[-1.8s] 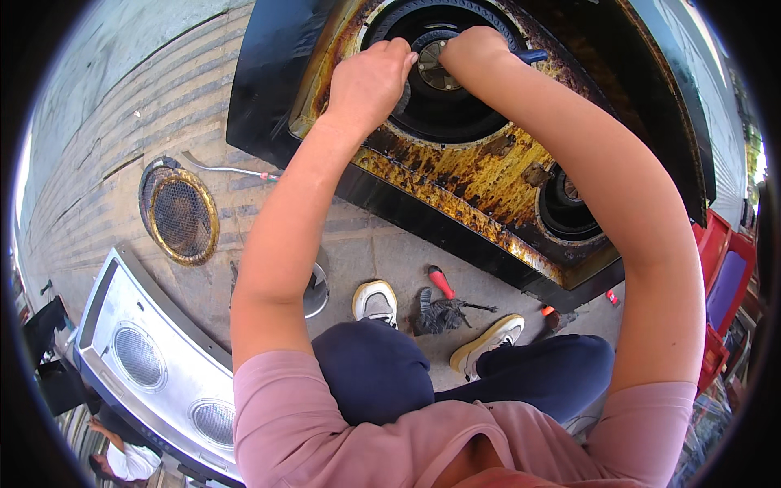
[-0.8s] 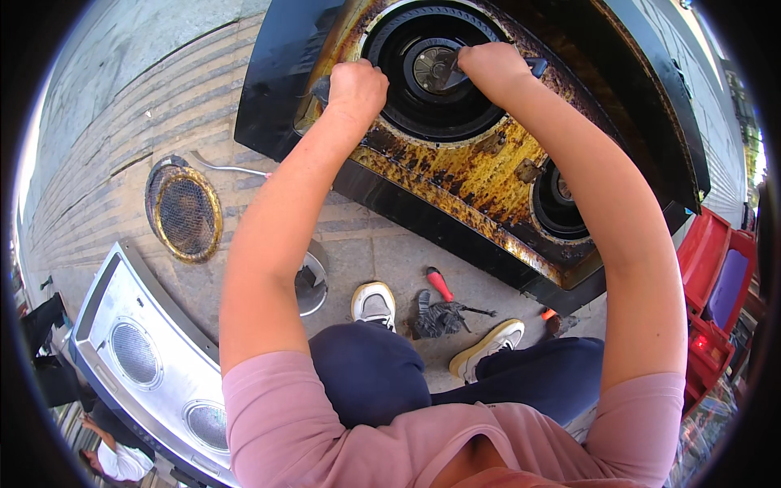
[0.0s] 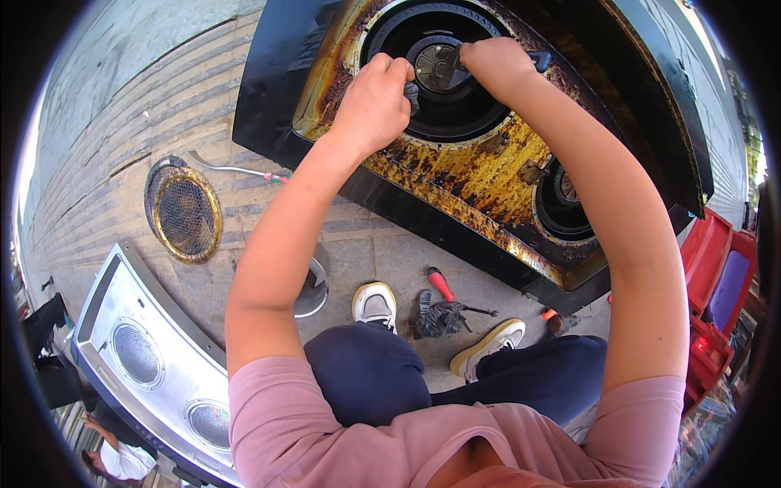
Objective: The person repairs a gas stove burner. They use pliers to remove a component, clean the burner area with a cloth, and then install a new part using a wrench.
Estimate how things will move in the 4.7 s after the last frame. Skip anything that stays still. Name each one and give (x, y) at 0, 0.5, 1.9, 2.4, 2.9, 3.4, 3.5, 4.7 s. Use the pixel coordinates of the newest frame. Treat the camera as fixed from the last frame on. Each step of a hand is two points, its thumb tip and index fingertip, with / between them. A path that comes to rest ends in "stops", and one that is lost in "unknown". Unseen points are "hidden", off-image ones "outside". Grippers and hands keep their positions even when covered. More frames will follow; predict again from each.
blue-handled adjustable wrench: (464, 67) (465, 65) (476, 148) (618, 260) (606, 329) hidden hidden (523, 344)
round metal fan cap nut: (437, 67) (436, 67) (440, 147) (309, 235) hidden hidden hidden hidden
gray work glove with orange cuff: (410, 95) (379, 112) (398, 195) (312, 286) (259, 322) (438, 322) (459, 302) (407, 292)
left hand: (395, 93)/(407, 74) (412, 130)/(418, 125) (452, 147)/(446, 146) (318, 247)/(323, 235) (281, 287)/(261, 281) (438, 325)/(439, 312) (439, 324)/(443, 309) (391, 300)/(401, 291)
right hand: (483, 61)/(475, 57) (483, 62)/(475, 57) (513, 148)/(506, 134) (629, 275)/(638, 252) (597, 337)/(600, 341) (514, 358)/(516, 363) (506, 360)/(509, 364) (547, 349)/(545, 343)

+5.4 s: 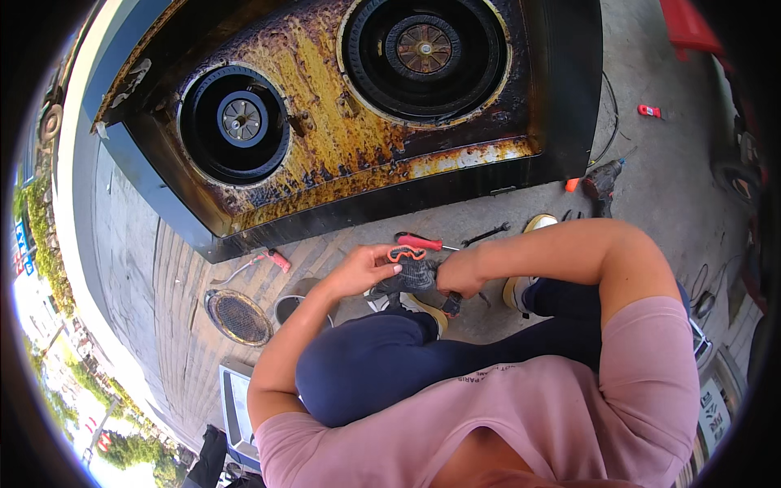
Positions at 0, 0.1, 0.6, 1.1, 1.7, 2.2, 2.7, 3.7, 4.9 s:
gray work glove with orange cuff: (406, 272) (370, 204) (431, 45) (428, 42) (381, 26) (376, 48) (375, 50) (400, 34) (382, 32)
gray work glove with orange cuff: (453, 300) (496, 262) (564, 150) (565, 149) (501, 74) (446, 44) (441, 41) (487, 61) (456, 54)
left hand: (398, 270)/(406, 253) (364, 191)/(369, 164) (431, 65)/(419, 43) (423, 58)/(418, 43) (357, 23)/(344, 25) (395, 45)/(376, 51) (388, 52)/(376, 55) (372, 42)/(375, 24) (386, 41)/(373, 42)
right hand: (464, 291)/(458, 287) (505, 254)/(492, 245) (578, 159)/(564, 134) (580, 158)/(568, 131) (517, 69)/(516, 80) (452, 41)/(457, 44) (446, 48)/(454, 45) (499, 53)/(498, 59) (452, 45)/(459, 53)

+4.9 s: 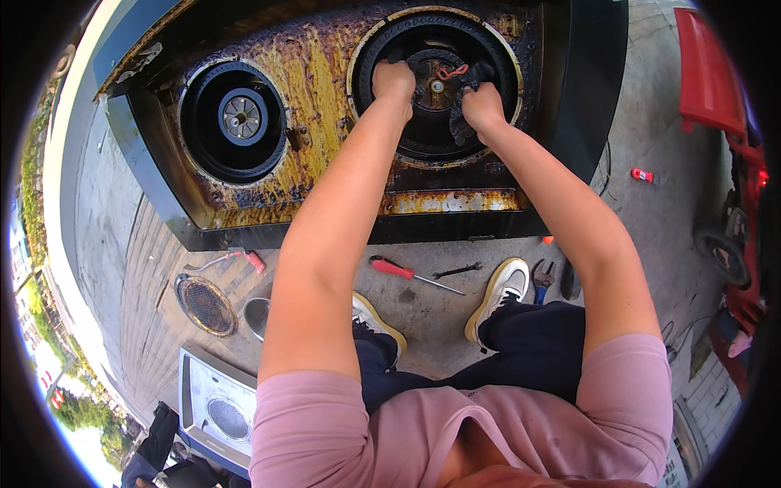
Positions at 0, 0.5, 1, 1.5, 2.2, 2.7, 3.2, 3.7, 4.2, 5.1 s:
gray work glove with orange cuff: (398, 57) (397, 69) (226, 130) (222, 129) (235, 119) (232, 108) (234, 102) (234, 106) (206, 118) (219, 309)
gray work glove with orange cuff: (465, 95) (469, 102) (410, 97) (214, 78) (266, 85) (272, 84) (276, 81) (270, 88) (251, 99) (520, 54)
black round fan impeller: (237, 120) (237, 120) (237, 120) (243, 121) (276, 102) (280, 100) (286, 96) (287, 100) (283, 93) (196, 316)
left hand: (400, 68)/(387, 65) (403, 84)/(397, 70) (200, 132)/(204, 104) (234, 141)/(230, 134) (244, 123)/(246, 121) (237, 116)/(236, 112) (237, 113)/(234, 108) (235, 117)/(232, 108) (204, 127)/(201, 117) (215, 316)/(215, 310)
right hand: (464, 86)/(468, 94) (468, 94)/(468, 102) (434, 86)/(414, 85) (227, 89)/(222, 71) (281, 89)/(291, 83) (289, 93)/(299, 88) (293, 94)/(302, 89) (287, 99)/(293, 97) (256, 103)/(265, 100) (571, 48)/(555, 39)

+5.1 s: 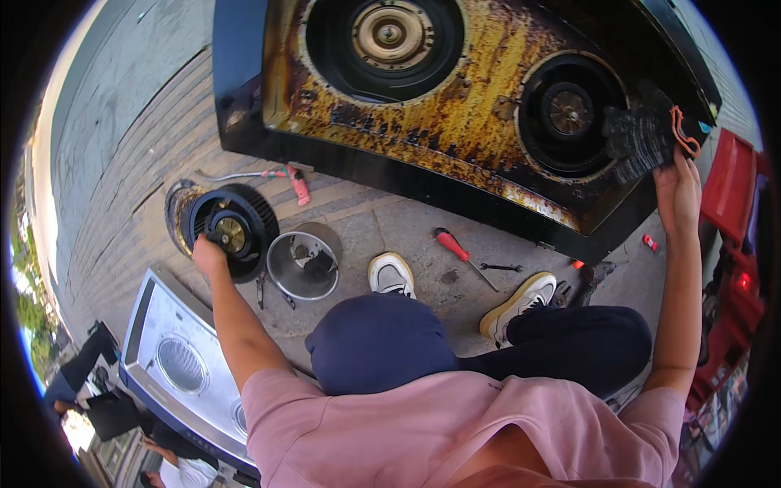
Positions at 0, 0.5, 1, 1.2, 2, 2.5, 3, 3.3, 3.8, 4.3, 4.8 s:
gray work glove with orange cuff: (214, 235) (208, 233) (208, 245) (163, 261) (506, 39) (506, 66) (513, 66) (519, 67) (521, 69) (512, 68) (554, 103)
gray work glove with orange cuff: (647, 132) (615, 171) (607, 172) (606, 181) (564, 125) (544, 105) (571, 125) (572, 139) (548, 120) (545, 120) (573, 160)
left hand: (207, 241)/(207, 235) (213, 239)/(207, 238) (216, 253)/(203, 241) (164, 275)/(160, 273) (558, 92)/(545, 80) (552, 87)/(529, 89) (552, 89)/(533, 90) (556, 87)/(533, 88) (559, 88)/(534, 88) (555, 87)/(528, 83) (587, 131)/(575, 120)
right hand: (679, 149)/(671, 137) (656, 178)/(646, 169) (648, 180)/(639, 171) (646, 188)/(638, 179) (604, 141)/(596, 139) (575, 125)/(569, 125) (608, 131)/(600, 132) (605, 144)/(595, 144) (576, 126)/(571, 127) (578, 123)/(572, 122) (614, 178)/(602, 180)

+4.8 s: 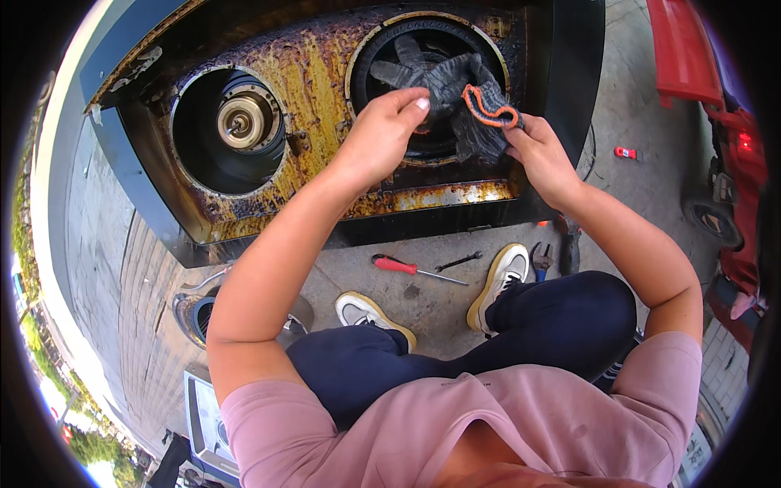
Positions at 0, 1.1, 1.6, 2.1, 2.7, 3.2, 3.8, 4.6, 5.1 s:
blue-handled adjustable wrench: (541, 262) (541, 262) (541, 262) (541, 262) (492, 299) (489, 474) (566, 470) (569, 486) outside
gray work glove with orange cuff: (430, 77) (404, 263) (404, 263) (404, 263) (404, 263) (404, 263) hidden hidden hidden
gray work glove with orange cuff: (483, 120) (463, 282) (463, 282) (463, 282) (463, 282) (463, 282) hidden hidden hidden
left hand: (424, 104)/(424, 94) (324, 432)/(325, 401) (312, 424)/(315, 396) (520, 304)/(531, 279) (472, 318)/(473, 310) (473, 487)/(472, 482) (560, 480)/(556, 475) outside/(562, 487) outside
right hand: (502, 127)/(490, 136) (603, 403)/(617, 380) outside (460, 467)/(468, 458) (470, 476)/(472, 469) outside outside outside outside

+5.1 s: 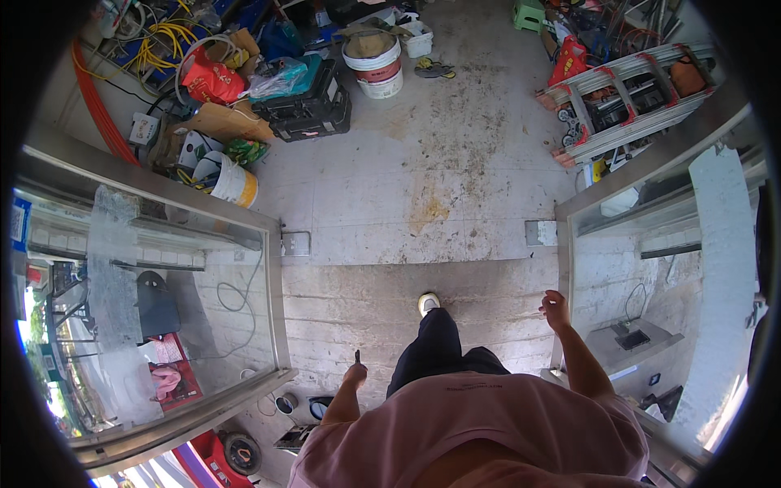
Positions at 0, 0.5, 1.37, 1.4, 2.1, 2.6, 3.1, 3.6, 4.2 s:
blue-handled adjustable wrench: (358, 359) (397, 192) outside outside outside outside stops
left hand: (363, 370)/(366, 372) (393, 214)/(400, 212) (397, 10)/(400, 11) (401, 1)/(404, 2) outside outside outside outside outside
right hand: (541, 302)/(543, 293) (581, 257)/(580, 255) (548, 72)/(547, 73) (548, 68)/(547, 69) outside outside outside outside outside

